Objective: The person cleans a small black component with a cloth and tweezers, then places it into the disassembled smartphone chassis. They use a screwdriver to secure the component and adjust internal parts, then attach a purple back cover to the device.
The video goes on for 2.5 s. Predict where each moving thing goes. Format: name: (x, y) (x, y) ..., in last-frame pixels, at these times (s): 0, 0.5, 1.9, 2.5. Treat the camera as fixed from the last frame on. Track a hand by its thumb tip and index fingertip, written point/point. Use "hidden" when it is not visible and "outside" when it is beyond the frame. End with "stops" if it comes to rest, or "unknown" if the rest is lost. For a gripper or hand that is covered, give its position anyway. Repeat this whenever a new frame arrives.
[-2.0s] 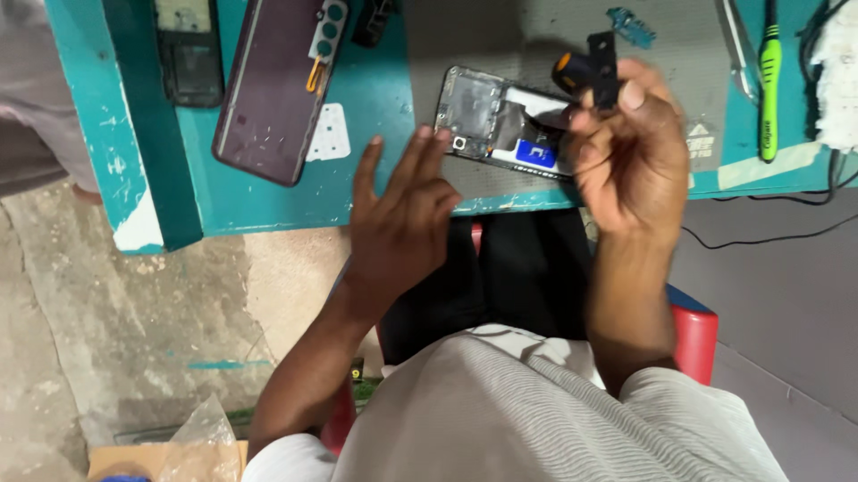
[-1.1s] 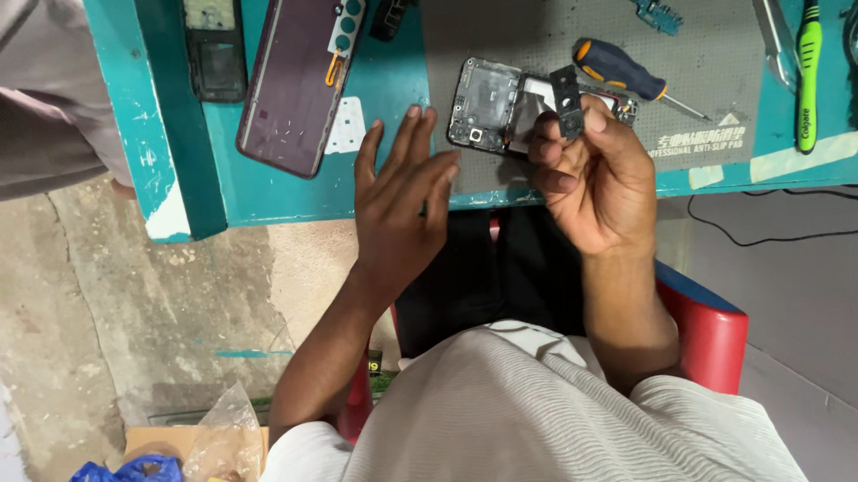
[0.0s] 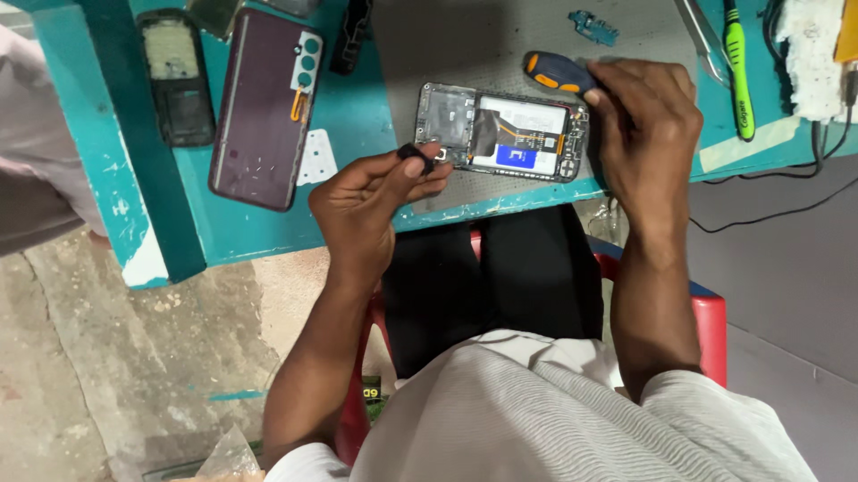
small black camera cover component: (416, 159) (396, 170) (407, 167) (415, 170)
green and black toothbrush: (736, 62) hidden (452, 191) (468, 198)
left hand: (413, 163)/(418, 152) (395, 176)/(378, 141) (394, 165)/(394, 144) (403, 172)/(403, 148)
right hand: (592, 89)/(593, 64) (753, 23)/(763, 15) (453, 189)/(438, 181) (458, 186)/(435, 177)

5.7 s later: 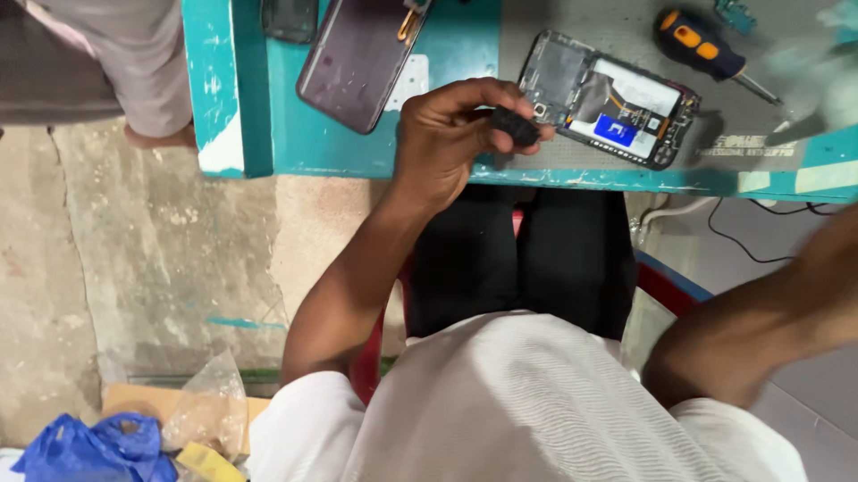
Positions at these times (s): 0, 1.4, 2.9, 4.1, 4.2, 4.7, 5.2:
small black camera cover component: (515, 127) (520, 159) (541, 202) (555, 217) (556, 218) (547, 183) (552, 175)
metal tweezers: hidden (701, 219) (578, 244) hidden hidden hidden (607, 208)
pale green cleaning cloth: hidden (561, 173) (562, 174) (573, 177) (571, 183) (581, 201) (572, 188)
left hand: (507, 134)/(514, 105) (523, 168)/(537, 143) (535, 199)/(548, 184) (558, 222)/(572, 205) (554, 218)/(568, 203) (544, 188)/(553, 161) (549, 188)/(558, 168)

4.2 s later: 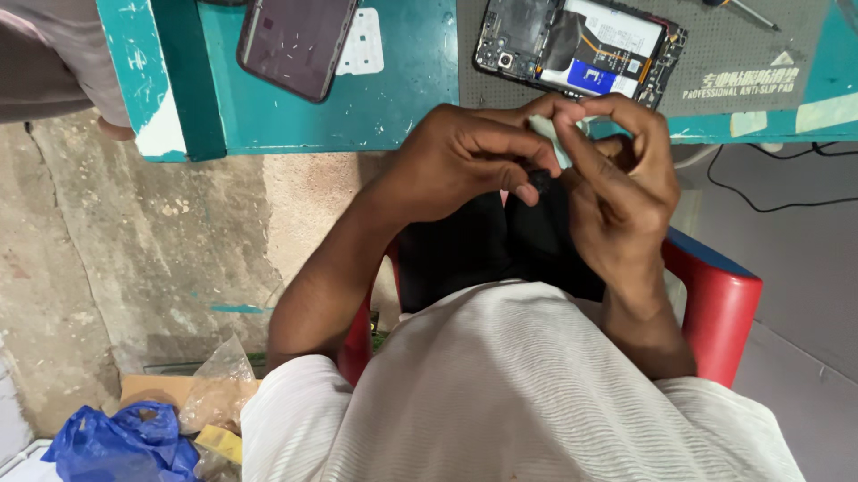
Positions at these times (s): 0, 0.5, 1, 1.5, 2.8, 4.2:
small black camera cover component: (539, 178) (526, 139) (528, 130) (531, 118) (521, 120) (515, 116)
metal tweezers: hidden hidden (590, 160) hidden (641, 170) (634, 202)
pale green cleaning cloth: (552, 137) (562, 155) (550, 141) (562, 125) (577, 108) (577, 120)
left hand: (536, 178)/(551, 160) (523, 146)/(530, 113) (526, 145)/(534, 120) (527, 137)/(539, 115) (504, 132)/(516, 100) (502, 127)/(507, 115)
right hand: (576, 160)/(574, 122) (598, 167)/(588, 155) (567, 156)/(569, 160) (562, 145)/(567, 149) (575, 142)/(587, 146) (567, 165)/(565, 157)

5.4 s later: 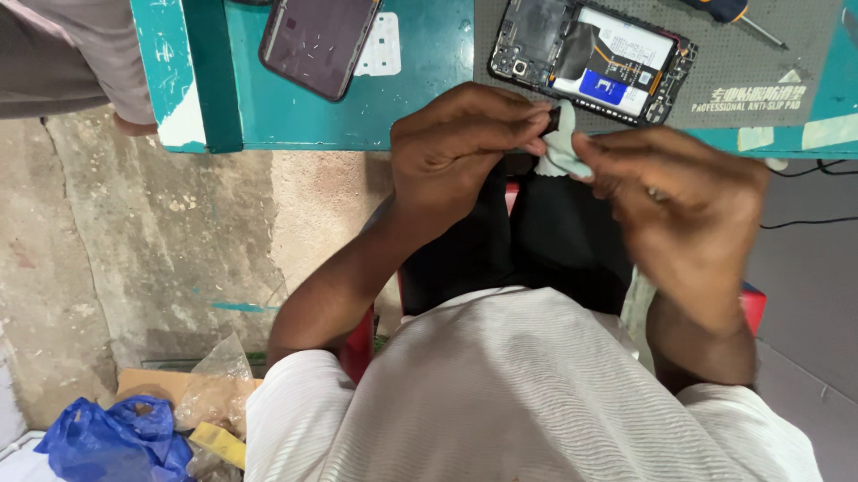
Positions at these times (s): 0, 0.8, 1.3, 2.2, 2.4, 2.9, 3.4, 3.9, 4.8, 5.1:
small black camera cover component: (551, 122) (520, 116) (514, 117) (522, 121) (522, 120) (519, 111) (519, 107) (506, 91) (512, 100) (497, 107)
metal tweezers: hidden hidden hidden (623, 142) (613, 157) hidden hidden hidden hidden hidden
pale green cleaning cloth: (563, 145) (588, 120) (584, 123) (559, 113) (560, 118) (572, 91) (560, 102) (577, 108) (577, 82) (624, 101)
left hand: (530, 138)/(537, 126) (512, 130)/(513, 113) (513, 132)/(510, 108) (513, 122)/(516, 106) (513, 121)/(517, 105) (513, 114)/(515, 99) (510, 108)/(516, 88) (504, 103)/(504, 68) (516, 115)/(506, 80) (500, 116)/(493, 77)
right hand: (595, 156)/(584, 147) (606, 144)/(611, 129) (582, 161)/(577, 141) (579, 139)/(576, 137) (580, 146)/(572, 138) (585, 140)/(573, 120) (579, 133)/(576, 112) (593, 134)/(605, 112) (572, 125)/(570, 110) (661, 123)/(664, 107)

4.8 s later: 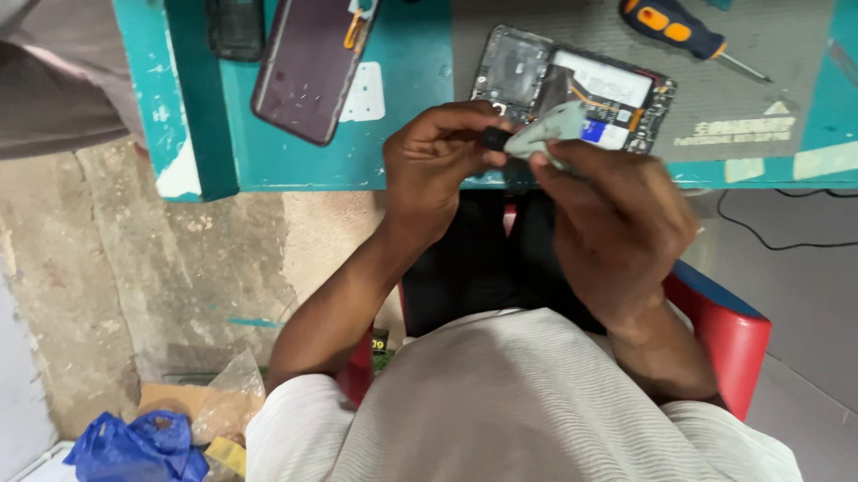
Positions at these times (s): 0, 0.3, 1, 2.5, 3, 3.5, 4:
small black camera cover component: (495, 139) (479, 147) (456, 97) (479, 104) (477, 105) (478, 105) (493, 112)
pale green cleaning cloth: (548, 133) (598, 146) hidden hidden hidden hidden hidden
left hand: (499, 153)/(488, 121) (482, 156)/(474, 120) (437, 103)/(436, 83) (445, 119)/(472, 91) (456, 117)/(479, 89) (475, 124)/(483, 100) (475, 119)/(476, 106)
right hand: (546, 170)/(541, 160) (634, 167)/(635, 153) (745, 90)/(778, 65) (519, 129)/(501, 111) (517, 130)/(496, 108) (510, 126)/(494, 118) (503, 140)/(512, 103)

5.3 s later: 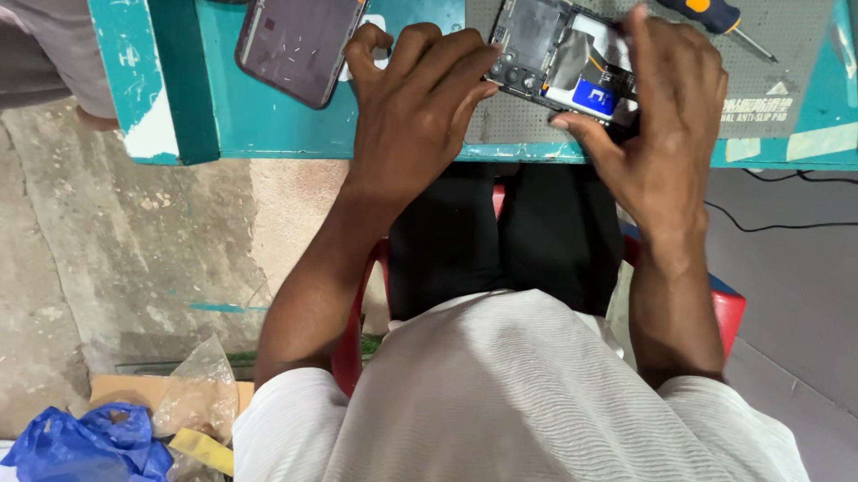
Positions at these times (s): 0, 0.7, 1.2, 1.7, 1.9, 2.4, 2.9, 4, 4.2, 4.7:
navy and orange screwdriver: (711, 12) (711, 12) (711, 12) outside outside (810, 14) (750, 155) (703, 222) (707, 224) (688, 214)
left hand: (490, 91)/(494, 51) (488, 76)/(487, 32) (472, 79)/(468, 72) (483, 113)/(483, 112) (487, 117)/(481, 110) (442, 74)/(444, 68) (532, 162)/(545, 152) (528, 151)/(546, 144) (528, 151)/(544, 144) (542, 156)/(545, 141)

